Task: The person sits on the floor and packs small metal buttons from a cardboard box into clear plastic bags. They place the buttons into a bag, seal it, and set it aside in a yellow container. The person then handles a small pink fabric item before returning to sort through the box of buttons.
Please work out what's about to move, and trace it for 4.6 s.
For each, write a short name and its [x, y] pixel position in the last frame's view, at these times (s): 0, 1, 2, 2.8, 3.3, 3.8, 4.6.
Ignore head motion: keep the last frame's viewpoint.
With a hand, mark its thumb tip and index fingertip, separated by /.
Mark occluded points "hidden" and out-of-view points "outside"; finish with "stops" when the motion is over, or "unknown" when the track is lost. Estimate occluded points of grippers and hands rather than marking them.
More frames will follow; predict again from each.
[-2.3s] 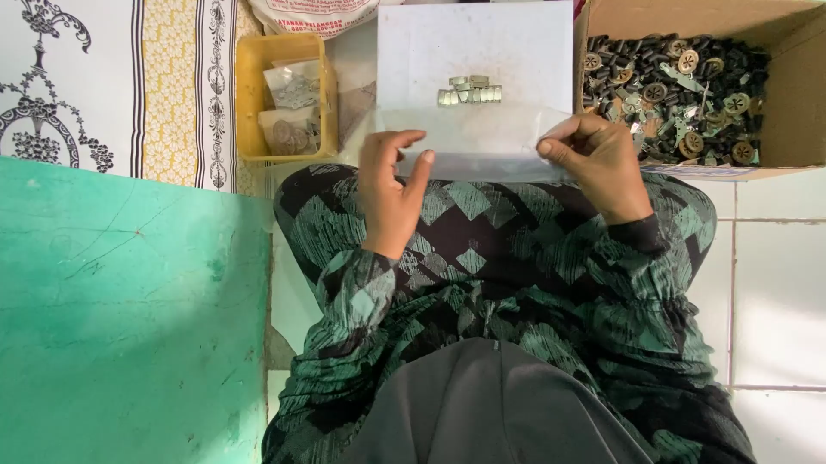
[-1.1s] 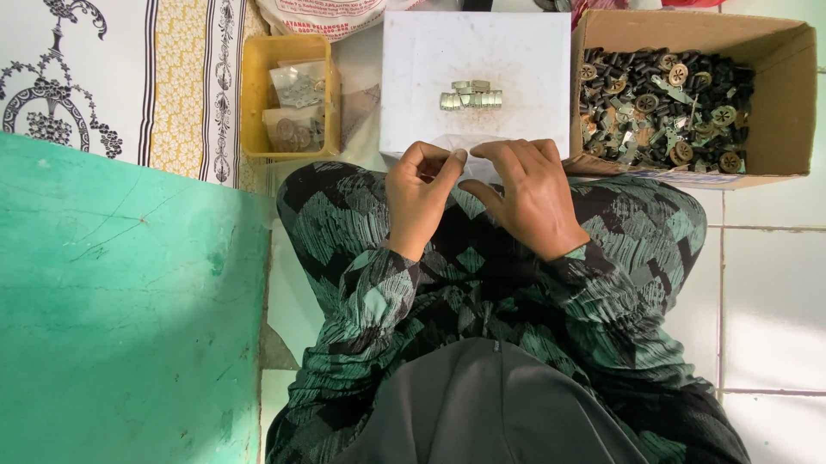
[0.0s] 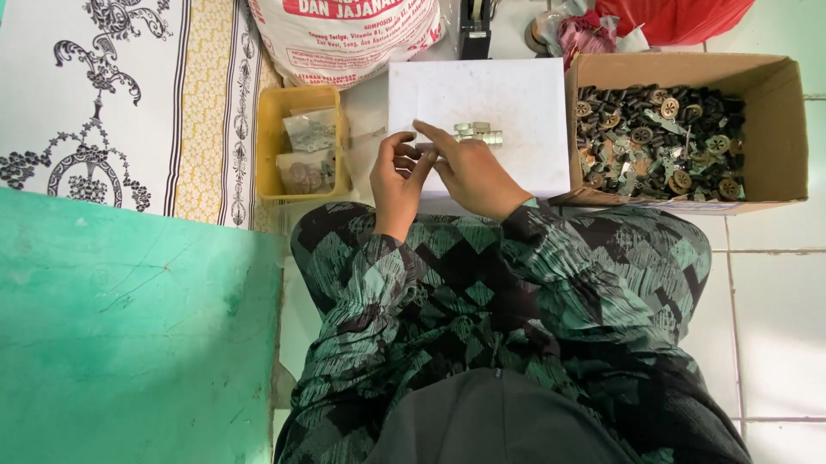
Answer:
clear plastic bag: [419, 157] [433, 155] [445, 157] [440, 155] [430, 145] [397, 97] [432, 112]
bunch of small silver metal pieces: [479, 134] [479, 134] [469, 138] [474, 137] [453, 134] [453, 134] [466, 132]
left hand: [431, 150]/[413, 136] [422, 152]/[417, 144] [437, 158]/[430, 135] [440, 156]/[433, 134] [430, 148]/[424, 129] [377, 98]/[371, 79] [413, 108]/[411, 77]
right hand: [439, 166]/[418, 126] [489, 134]/[489, 109] [493, 140]/[489, 129] [495, 129]/[495, 122] [453, 126]/[446, 117] [470, 149]/[446, 124] [499, 150]/[465, 145]

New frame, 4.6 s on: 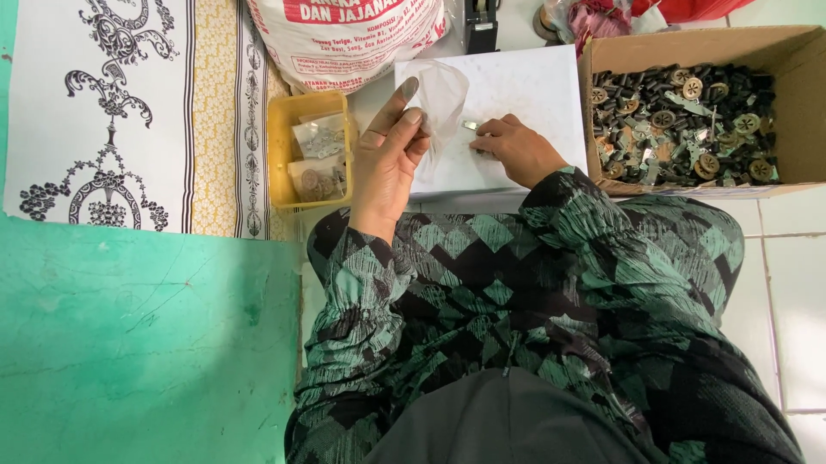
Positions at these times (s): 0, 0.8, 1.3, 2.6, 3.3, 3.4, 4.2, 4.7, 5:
clear plastic bag: [436, 119] [460, 117] [447, 127] [442, 113] [455, 112] [454, 112] [473, 115] [471, 117] [438, 94]
bunch of small silver metal pieces: [474, 133] [499, 156] [499, 156] [500, 155] hidden hidden [523, 159] stops
left hand: [416, 116]/[413, 85] [443, 115]/[439, 88] [442, 111]/[442, 82] [415, 109]/[414, 82] [429, 105]/[425, 77] [427, 105]/[424, 78] [447, 109]/[445, 81] [420, 118]/[417, 98] [394, 88]/[394, 62]
right hand: [509, 148]/[473, 145] [519, 105]/[517, 87] [456, 90]/[451, 79] [504, 154]/[502, 142] [505, 160]/[478, 152] [513, 164]/[489, 157] [521, 147]/[518, 135] [529, 144]/[528, 129] [529, 145]/[527, 131]

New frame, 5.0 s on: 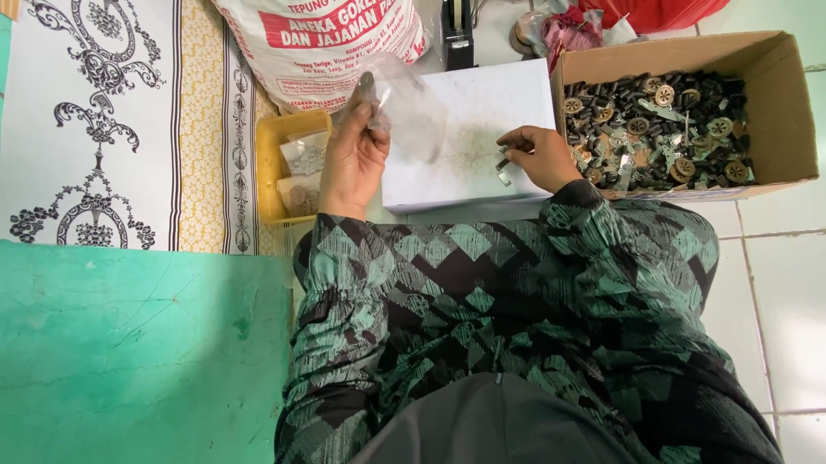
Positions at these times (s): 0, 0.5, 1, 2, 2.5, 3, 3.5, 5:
clear plastic bag: [410, 110] [404, 93] [438, 99] [438, 120] [454, 123] [461, 125] [455, 111] [483, 147]
bunch of small silver metal pieces: [503, 170] [498, 170] [480, 164] [430, 149] [433, 145] [436, 147] hidden [426, 155]
left hand: [367, 106]/[367, 82] [378, 76]/[373, 51] [429, 96]/[426, 69] [433, 96]/[435, 67] [428, 105]/[430, 77] [435, 109]/[437, 81] [432, 97]/[437, 62] [422, 164]/[416, 137]
right hand: [507, 155]/[504, 141] [500, 172]/[498, 162] [518, 178]/[503, 171] [453, 89]/[442, 80] [474, 241]/[464, 237] [473, 257]/[463, 256] [478, 204]/[472, 199] [516, 133]/[550, 106]

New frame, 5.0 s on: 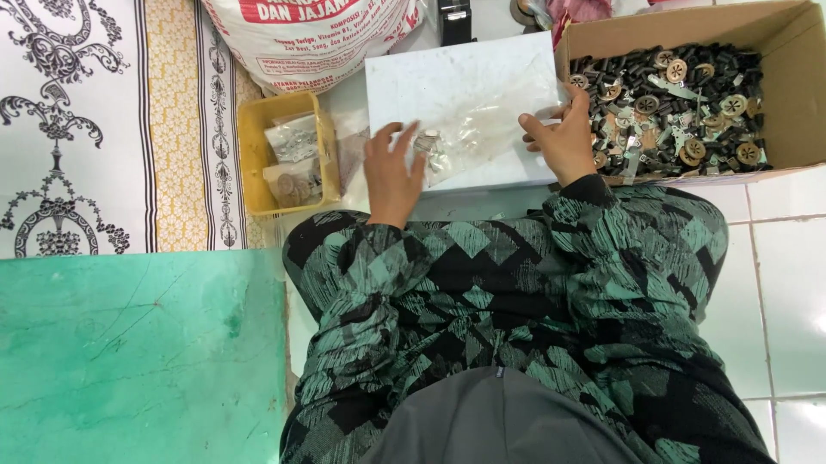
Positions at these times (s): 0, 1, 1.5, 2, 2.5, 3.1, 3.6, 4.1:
clear plastic bag: [488, 131] [453, 130] stops
left hand: [422, 150]/[415, 121] [640, 107]/[650, 83] [589, 119]/[594, 113] [590, 115]/[596, 109] [587, 121]/[590, 116] [585, 122]/[589, 120] [641, 98]/[639, 93] [652, 86]/[651, 81]
right hand: [523, 115]/[561, 85] [695, 93]/[690, 87] [622, 126]/[623, 110] [624, 128]/[630, 107] [644, 118]/[643, 116] [633, 116]/[634, 115] [659, 91]/[661, 76] [666, 80]/[662, 82]

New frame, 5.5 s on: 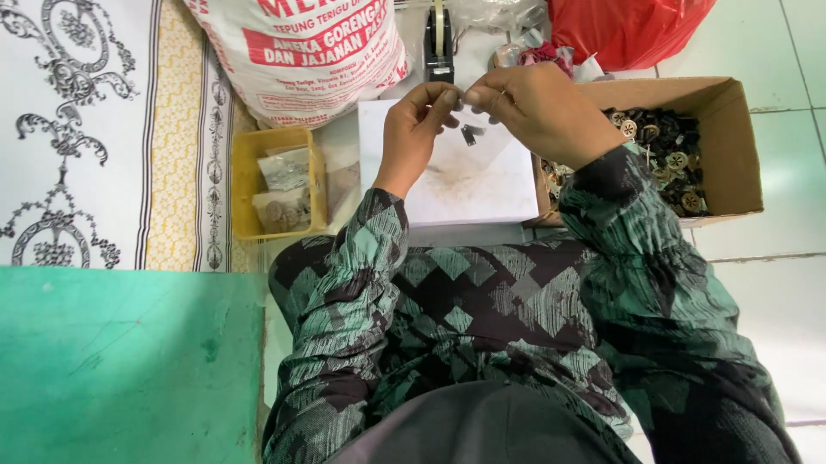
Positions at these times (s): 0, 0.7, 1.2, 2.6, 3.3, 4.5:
clear plastic bag: [467, 129] [482, 132] [465, 161] [472, 151] [434, 160] [468, 158]
bunch of small silver metal pieces: [471, 133] [471, 216] [435, 207] [435, 187] [431, 199] [468, 201]
left hand: [452, 93]/[460, 96] [456, 217]/[464, 201] [436, 204]/[426, 191] [417, 186]/[405, 168] [417, 198]/[418, 191] [468, 215]/[468, 180]
right hand: [467, 92]/[474, 106] [486, 59]/[485, 63] [482, 159]/[480, 136] [433, 222]/[433, 206] [446, 209]/[440, 187] [469, 182]/[468, 147]

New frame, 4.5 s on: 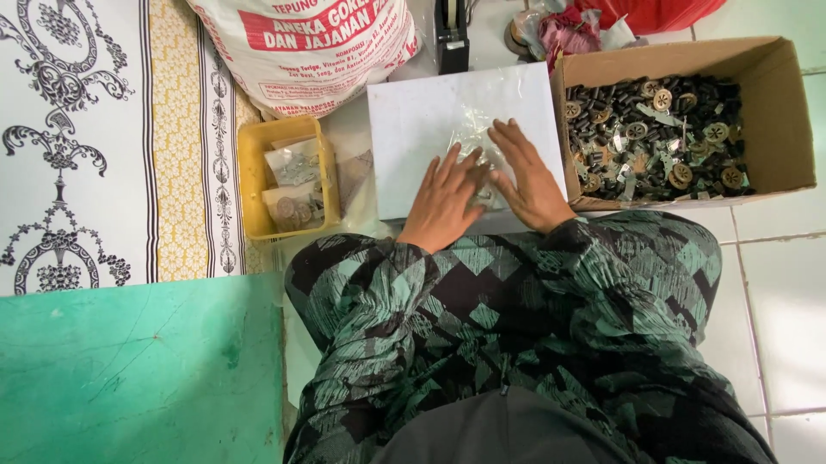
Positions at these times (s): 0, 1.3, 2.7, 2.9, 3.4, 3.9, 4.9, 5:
clear plastic bag: [484, 142] [474, 128] [485, 142] [482, 138] [476, 141] [476, 146] [478, 158] [480, 158]
bunch of small silver metal pieces: [485, 188] [473, 169] [487, 191] [488, 184] [487, 186] [481, 184] stops
left hand: [487, 204]/[487, 166] [455, 156]/[422, 117] [485, 190]/[488, 178] [480, 191]/[487, 195] [476, 188]/[481, 163] [473, 146]/[473, 123] [455, 134]/[457, 125] [464, 139]/[465, 135]
right hand: [489, 170]/[487, 131] [490, 65]/[496, 63] [507, 61]/[513, 62] [497, 63]/[505, 65] [482, 80]/[487, 71] [481, 89]/[483, 85] [507, 137]/[482, 136] [504, 135]/[479, 138]

